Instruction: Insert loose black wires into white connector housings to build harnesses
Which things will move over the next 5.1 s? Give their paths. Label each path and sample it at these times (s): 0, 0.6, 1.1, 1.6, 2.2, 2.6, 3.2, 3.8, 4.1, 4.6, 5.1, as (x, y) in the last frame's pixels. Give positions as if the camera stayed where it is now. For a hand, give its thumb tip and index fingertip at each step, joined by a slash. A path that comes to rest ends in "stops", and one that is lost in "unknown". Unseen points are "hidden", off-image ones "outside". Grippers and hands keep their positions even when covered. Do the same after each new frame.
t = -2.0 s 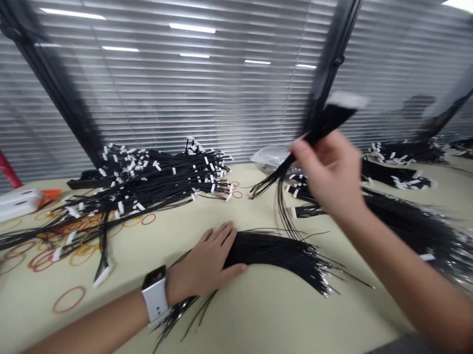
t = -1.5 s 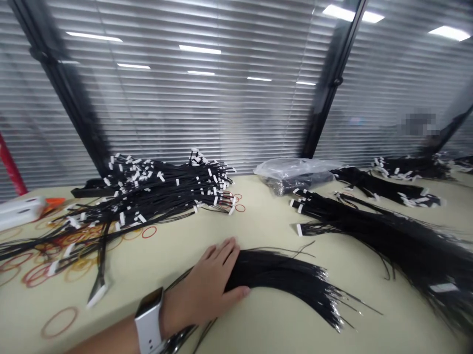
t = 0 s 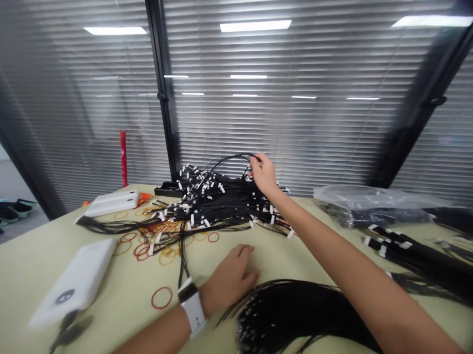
thin black wire harness with two white connectors: (225, 158) (289, 240) (283, 247) (283, 249) (284, 249) (287, 250) (287, 249) (280, 244) (286, 245) stops
single black wire: hidden hidden hidden hidden hidden hidden hidden (330, 231) (360, 202) (313, 273) hidden
left hand: (259, 272)/(259, 249) (248, 247)/(248, 238) (246, 251)/(246, 246) (245, 252)/(246, 246) (247, 256)/(247, 249) (255, 259)/(249, 251) (255, 258)/(248, 248) (250, 252)/(243, 248) stops
right hand: (249, 157)/(248, 158) (345, 228)/(342, 227) (318, 315)/(318, 309) (326, 306)/(333, 312) (327, 308)/(320, 309) (326, 297)/(319, 297) (320, 300)/(322, 305) (325, 241)/(320, 250) (355, 195)/(349, 201) (306, 271)/(305, 282) (313, 300)/(312, 291)

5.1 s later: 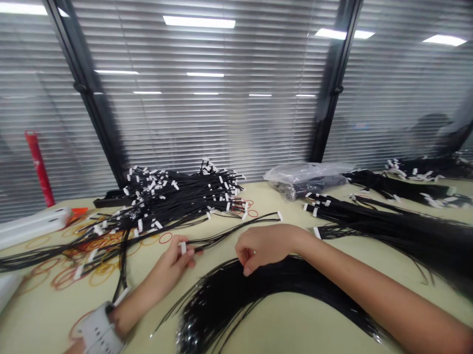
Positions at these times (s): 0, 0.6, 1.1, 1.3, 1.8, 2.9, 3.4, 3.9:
thin black wire harness with two white connectors: (231, 231) (232, 231) (237, 231) (236, 231) (250, 237) (256, 246) stops
single black wire: hidden hidden (270, 266) (276, 260) (276, 252) (280, 253) (277, 253) (275, 253)
left hand: (196, 247)/(191, 246) (197, 248)/(194, 245) (198, 248)/(197, 251) (199, 251)/(199, 251) (213, 267)/(211, 267) (214, 268)/(216, 268) (213, 270)/(215, 268) (214, 274)/(217, 272)
right hand: (248, 274)/(249, 266) (230, 314)/(225, 313) (221, 273)/(213, 279) (221, 273)/(223, 278) (232, 256)/(229, 264) (233, 265)/(236, 277) stops

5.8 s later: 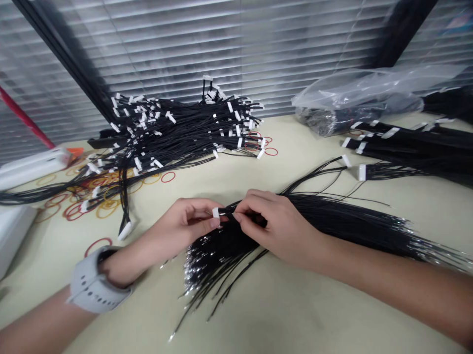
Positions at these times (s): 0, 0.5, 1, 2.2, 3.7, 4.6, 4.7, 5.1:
thin black wire harness with two white connectors: (285, 192) (287, 192) (287, 192) (267, 196) (281, 191) (293, 194) (292, 194) (290, 191)
single black wire: (307, 197) (310, 196) (309, 195) (294, 200) (301, 194) (310, 197) (309, 197) (307, 194)
left hand: (226, 220)/(230, 219) (227, 222)/(232, 218) (227, 222)/(232, 219) (213, 243)/(233, 234) (232, 229)/(238, 228) (235, 231)/(242, 227) (235, 233)/(244, 228) (229, 232)/(242, 233)
right hand: (242, 215)/(241, 223) (240, 216)/(240, 223) (239, 215)/(238, 223) (245, 234)/(239, 240) (247, 230)/(253, 232) (242, 225)/(247, 234) (240, 226)/(245, 236) (236, 227)/(240, 235)

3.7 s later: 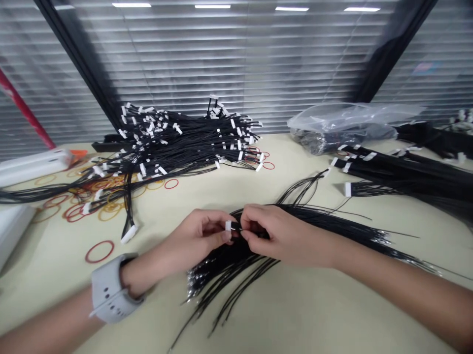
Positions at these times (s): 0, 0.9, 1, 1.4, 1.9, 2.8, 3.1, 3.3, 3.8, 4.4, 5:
thin black wire harness with two white connectors: (280, 202) (290, 205) (289, 205) (287, 202) (272, 194) (275, 196) stops
left hand: (235, 234)/(241, 234) (238, 237)/(244, 233) (238, 238)/(245, 235) (231, 238)/(244, 239) (226, 209)/(221, 201) (223, 214)/(225, 209) (223, 217)/(227, 210) (223, 218)/(227, 211) (224, 219)/(228, 211) (226, 221)/(230, 215) (225, 221)/(229, 216)
right hand: (249, 236)/(254, 238) (244, 231)/(248, 240) (243, 232)/(247, 241) (239, 232)/(242, 240) (239, 259)/(240, 266) (247, 219)/(249, 228) (248, 217)/(249, 226) (248, 216)/(248, 226) (247, 219)/(249, 228) (247, 220)/(248, 228) (245, 224)/(246, 232)

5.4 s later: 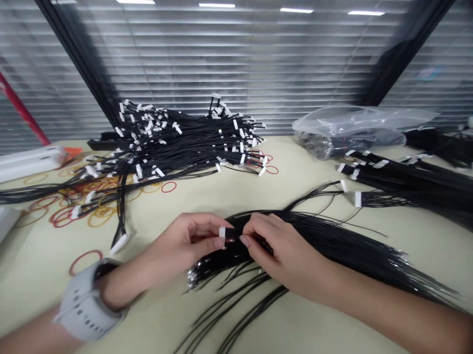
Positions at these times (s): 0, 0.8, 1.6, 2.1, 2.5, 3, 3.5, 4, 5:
single black wire: (300, 224) (304, 230) (305, 233) (306, 231) (302, 228) (301, 226) (303, 224) hidden hidden
left hand: (230, 240)/(236, 232) (232, 243)/(238, 233) (232, 244)/(238, 233) (232, 247)/(239, 235) (232, 246)/(240, 233) (230, 248)/(236, 238) (232, 243)/(237, 236) (224, 219)/(228, 215) (226, 221)/(231, 215)
right hand: (248, 236)/(249, 245) (243, 237)/(248, 250) (244, 237)/(251, 251) (244, 240)/(250, 251) (242, 239)/(249, 251) (237, 236)/(244, 249) (238, 232)/(244, 244) (256, 227)/(239, 227) (248, 312)/(250, 315)

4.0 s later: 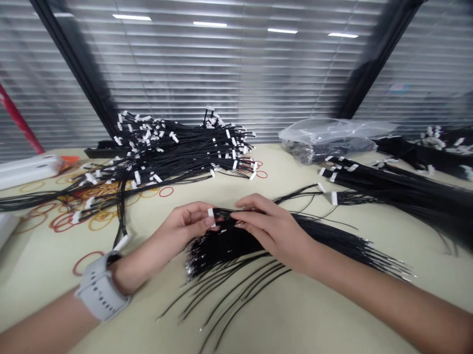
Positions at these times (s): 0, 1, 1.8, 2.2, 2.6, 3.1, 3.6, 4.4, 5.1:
single black wire: hidden (282, 264) (298, 226) (297, 226) (298, 226) (298, 227) stops
left hand: (218, 217)/(222, 214) (220, 219)/(224, 214) (219, 218)/(224, 214) (219, 220)/(224, 214) (220, 220)/(225, 215) (221, 224)/(227, 217) stops
right hand: (245, 221)/(231, 222) (240, 297)/(241, 299) (244, 222)/(244, 229) (245, 224)/(244, 230) (244, 226)/(243, 233) (246, 229)/(244, 233) (245, 231)/(244, 235) (248, 234)/(249, 240) (246, 235)/(246, 241)

